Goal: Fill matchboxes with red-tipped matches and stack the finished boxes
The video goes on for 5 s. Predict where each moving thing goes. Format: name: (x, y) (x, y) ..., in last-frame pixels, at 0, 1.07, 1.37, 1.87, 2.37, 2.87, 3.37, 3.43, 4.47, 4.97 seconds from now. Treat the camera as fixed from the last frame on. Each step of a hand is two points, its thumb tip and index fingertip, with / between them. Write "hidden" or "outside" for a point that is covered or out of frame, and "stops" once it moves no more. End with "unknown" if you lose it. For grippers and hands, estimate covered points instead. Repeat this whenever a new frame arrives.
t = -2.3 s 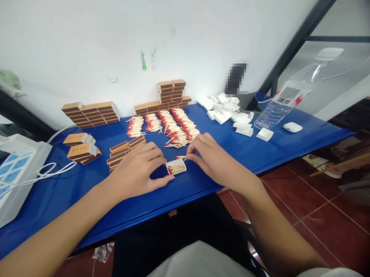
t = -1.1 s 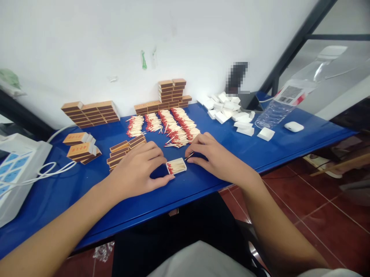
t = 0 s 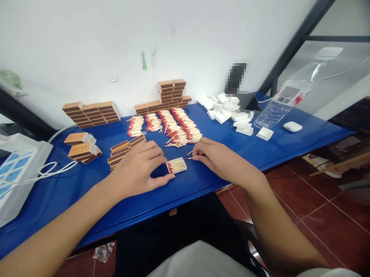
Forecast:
small bunch of red-tipped matches: (190, 155) (191, 153) (191, 153) (191, 153) (191, 152) (190, 156) (190, 155) (190, 156) (177, 164) (176, 168)
right hand: (196, 155)/(197, 161) (201, 143)/(202, 146) (202, 144)/(202, 148) (201, 144)/(201, 148) (196, 144)/(197, 150) (191, 155)/(194, 156) (190, 154)/(195, 158) (190, 154)/(195, 158) (182, 161)/(181, 165) (181, 167)/(175, 171)

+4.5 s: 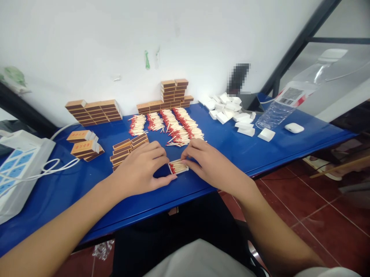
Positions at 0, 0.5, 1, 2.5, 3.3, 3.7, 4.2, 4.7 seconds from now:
small bunch of red-tipped matches: hidden hidden hidden (200, 148) (199, 148) (201, 148) (196, 151) (180, 164)
right hand: (184, 159)/(183, 164) (183, 165)/(177, 170) (181, 169)/(177, 173) (205, 148)/(206, 151) (205, 145)/(206, 150) (206, 147)/(208, 152) (201, 148)/(203, 154) (183, 161)/(185, 166)

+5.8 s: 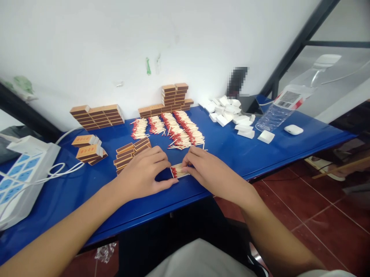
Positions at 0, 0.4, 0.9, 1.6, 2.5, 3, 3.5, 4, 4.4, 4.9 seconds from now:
small bunch of red-tipped matches: hidden hidden (201, 149) (199, 148) (197, 151) (197, 151) (194, 152) (193, 152) (193, 151) (183, 166)
right hand: (183, 167)/(184, 170) (182, 168)/(183, 171) (209, 146)/(206, 146) (204, 146)/(204, 147) (203, 144)/(205, 148) (204, 150)/(204, 152) (202, 149)/(203, 154) (201, 151)/(202, 156) (202, 148)/(202, 155) (190, 162)/(194, 169)

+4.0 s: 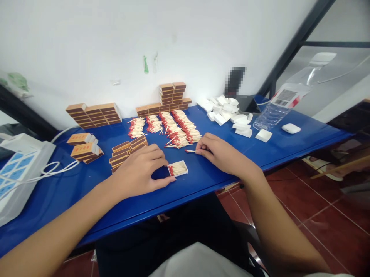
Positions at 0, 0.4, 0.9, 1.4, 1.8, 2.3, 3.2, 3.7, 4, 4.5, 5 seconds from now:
small bunch of red-tipped matches: (191, 151) (191, 150) (180, 165) (178, 167) hidden hidden hidden hidden hidden hidden hidden
small bunch of red-tipped matches: hidden hidden hidden hidden hidden (183, 149) (181, 153) (182, 155) (181, 160) (178, 166) hidden
right hand: (199, 150)/(199, 154) (199, 147)/(200, 154) (188, 161)/(191, 168) (183, 165)/(184, 169) (183, 158)/(182, 162) (190, 150)/(185, 148) (186, 153)/(186, 153) (186, 153)/(189, 158) (186, 158)/(189, 162) (181, 163)/(182, 166) (182, 150)/(183, 148)

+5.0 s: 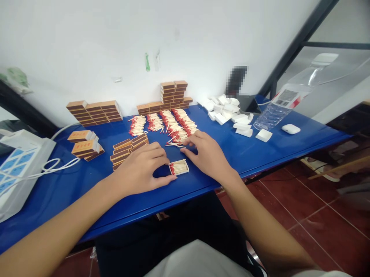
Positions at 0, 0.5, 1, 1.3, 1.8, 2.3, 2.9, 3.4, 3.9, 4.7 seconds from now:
small bunch of red-tipped matches: hidden (177, 145) (173, 146) (173, 147) (170, 148) (170, 148) (171, 151) (178, 162) (177, 167) hidden
right hand: (184, 148)/(185, 147) (185, 146)/(188, 151) (181, 146)/(184, 148) (182, 147)/(186, 148) (173, 147)/(174, 149) (173, 143)/(175, 146) (172, 148)/(174, 150) (181, 157)/(184, 162) (186, 167)/(185, 173) (185, 149)/(189, 154)

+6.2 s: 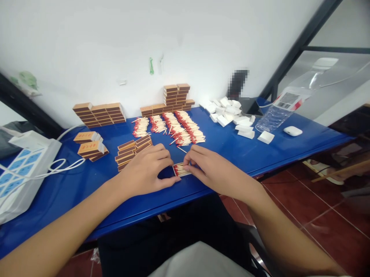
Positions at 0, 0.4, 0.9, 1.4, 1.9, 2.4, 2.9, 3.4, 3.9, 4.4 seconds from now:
white matchbox inner tray: (183, 169) (183, 170) (183, 170) (183, 169) (183, 171) (187, 163) (183, 159) (182, 155) (182, 158) (178, 161)
orange matchbox sleeve: (143, 141) (143, 141) (143, 141) (143, 141) (142, 141) (146, 153) (158, 158) (163, 158) (164, 158) (173, 161)
left hand: (180, 177)/(171, 170) (181, 177)/(171, 170) (181, 177)/(172, 170) (181, 178)/(176, 166) (151, 146)/(145, 146) (156, 157)/(153, 153) (166, 163)/(163, 154) (169, 166)/(168, 153) (171, 166)/(169, 151) (177, 170)/(177, 153)
right hand: (186, 165)/(187, 171) (188, 165)/(190, 170) (187, 164)/(188, 168) (187, 161)/(187, 160) (187, 181)/(186, 168) (192, 170)/(192, 162) (187, 167)/(189, 159) (186, 161)/(189, 152) (185, 165)/(185, 154) (178, 171)/(177, 155)

